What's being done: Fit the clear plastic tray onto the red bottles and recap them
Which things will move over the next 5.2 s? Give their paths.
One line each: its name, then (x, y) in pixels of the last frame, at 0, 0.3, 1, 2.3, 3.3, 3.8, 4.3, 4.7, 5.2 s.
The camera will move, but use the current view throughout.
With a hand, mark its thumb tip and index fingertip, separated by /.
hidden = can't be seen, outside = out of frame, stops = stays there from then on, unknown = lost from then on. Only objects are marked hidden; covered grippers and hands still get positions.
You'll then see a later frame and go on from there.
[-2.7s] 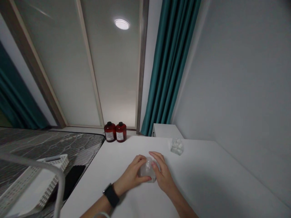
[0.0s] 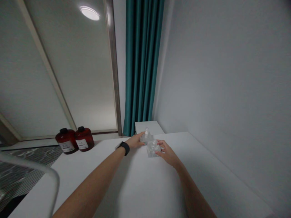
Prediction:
clear square bottle: (154, 150) (154, 149) (161, 139) (161, 135) stops
white pump dispenser top: (147, 132) (149, 133) (151, 131) stops
left hand: (146, 145)/(146, 134) (146, 146)/(149, 134) (148, 144)/(150, 133) (150, 143)/(149, 130) (150, 143)/(147, 127) (148, 144)/(146, 126) (141, 142)/(142, 136) (119, 151)/(122, 148) (112, 173)/(117, 170)
right hand: (156, 151)/(158, 146) (156, 151)/(159, 146) (164, 142)/(164, 136) (163, 140)/(163, 131) (163, 140)/(163, 130) (164, 140)/(168, 130) (161, 142)/(163, 133) (137, 150)/(138, 142) (126, 167)/(123, 158)

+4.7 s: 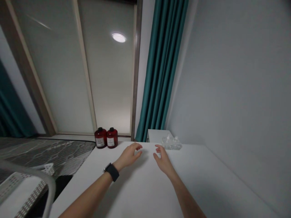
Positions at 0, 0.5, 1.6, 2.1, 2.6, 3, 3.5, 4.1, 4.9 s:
red bottle with white label: (101, 139) (101, 139) (101, 139) (101, 139) (101, 139) (101, 139) (101, 139) (100, 140) (105, 155)
red bottle with white label: (112, 139) (112, 139) (112, 139) (112, 139) (112, 139) (112, 139) (112, 139) (113, 142) (120, 158)
black screw cap: (100, 129) (100, 129) (100, 129) (100, 129) (100, 129) (100, 129) (100, 129) (101, 130) (105, 146)
left hand: (141, 152)/(142, 149) (135, 169)/(138, 168) (136, 171)/(140, 174) (137, 172)/(141, 174) (138, 174)/(141, 176) (126, 172)/(128, 175) (103, 156)/(104, 151) (98, 157)/(98, 151) (106, 153)/(101, 145)
right hand: (155, 154)/(155, 146) (146, 167)/(144, 158) (139, 170)/(137, 164) (139, 171)/(136, 166) (140, 172)/(135, 168) (135, 176)/(131, 170) (114, 157)/(109, 153) (98, 132)/(101, 130) (101, 149)/(103, 145)

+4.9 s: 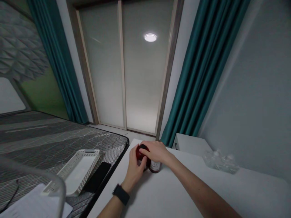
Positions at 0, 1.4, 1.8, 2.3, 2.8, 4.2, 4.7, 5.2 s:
red bottle with white label: (142, 156) (146, 163) (168, 180) (185, 194) (183, 198) (180, 195) stops
red bottle with white label: (156, 162) (157, 146) stops
black screw cap: (142, 147) (146, 152) (169, 168) (187, 183) (186, 185) (187, 192) (190, 198) (190, 199)
left hand: (143, 155)/(138, 144) (149, 159)/(145, 150) (164, 177)/(164, 163) (185, 199)/(185, 175) (180, 199)/(179, 182) (183, 202)/(183, 179) (185, 206)/(185, 181) (185, 204)/(185, 181)
right hand: (140, 149)/(140, 146) (168, 149)/(165, 146) (179, 188)/(177, 174) (194, 187)/(186, 175) (201, 187)/(191, 183) (192, 200)/(182, 190) (191, 199)/(194, 180) (190, 199)/(194, 180)

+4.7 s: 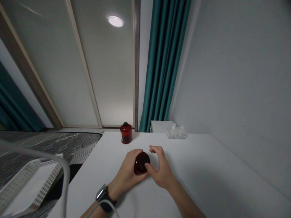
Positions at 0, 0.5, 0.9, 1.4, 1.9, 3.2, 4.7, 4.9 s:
red bottle with white label: (142, 163) (142, 163) (143, 163) (143, 164) (143, 165) (140, 154) stops
black screw cap: (145, 161) (145, 161) (146, 161) (146, 162) (146, 162) (142, 165) (121, 151) (121, 151)
left hand: (146, 169)/(144, 152) (146, 168)/(144, 151) (146, 168)/(144, 152) (146, 169)/(144, 152) (146, 170)/(145, 153) (139, 167)/(142, 159) (134, 161)/(139, 152) (136, 160)/(141, 152)
right hand: (148, 162)/(149, 148) (147, 163)/(149, 148) (147, 163)/(148, 149) (148, 164)/(149, 148) (145, 164)/(142, 158) (143, 167)/(144, 164) (154, 152)/(151, 149) (159, 148)/(156, 145)

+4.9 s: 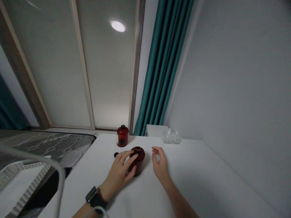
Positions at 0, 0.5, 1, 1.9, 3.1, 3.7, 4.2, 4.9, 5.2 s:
clear square bottle: (168, 138) (168, 138) (169, 136) (157, 157) (148, 170) stops
white pump dispenser top: (169, 131) (169, 131) (170, 131) (158, 148) (145, 164) (145, 163) (147, 161) stops
left hand: (133, 164)/(138, 156) (132, 161)/(138, 152) (132, 161)/(139, 152) (132, 155)/(136, 146) (141, 170)/(142, 167) (144, 172)/(136, 171) (141, 173)/(138, 168) (142, 173)/(141, 166) (142, 173)/(140, 166)
right hand: (155, 153)/(152, 149) (167, 141)/(165, 135) (166, 138)/(164, 134) (157, 161)/(151, 155) (144, 186)/(144, 154) (142, 188)/(143, 154) (144, 184)/(145, 154) stops

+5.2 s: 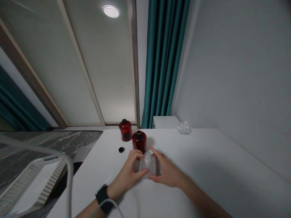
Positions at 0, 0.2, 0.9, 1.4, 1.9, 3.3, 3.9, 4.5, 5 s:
white pump dispenser top: (148, 158) (148, 158) (148, 158) (142, 156) (136, 153) (129, 153) (131, 152) (131, 153) (133, 150)
left hand: (147, 168)/(144, 161) (147, 168)/(146, 159) (145, 164)/(148, 158) (144, 161)/(142, 154) (140, 158)/(138, 152) (135, 155)/(132, 153) (135, 154)/(135, 152) (136, 155)/(135, 152) (135, 153)/(136, 148)

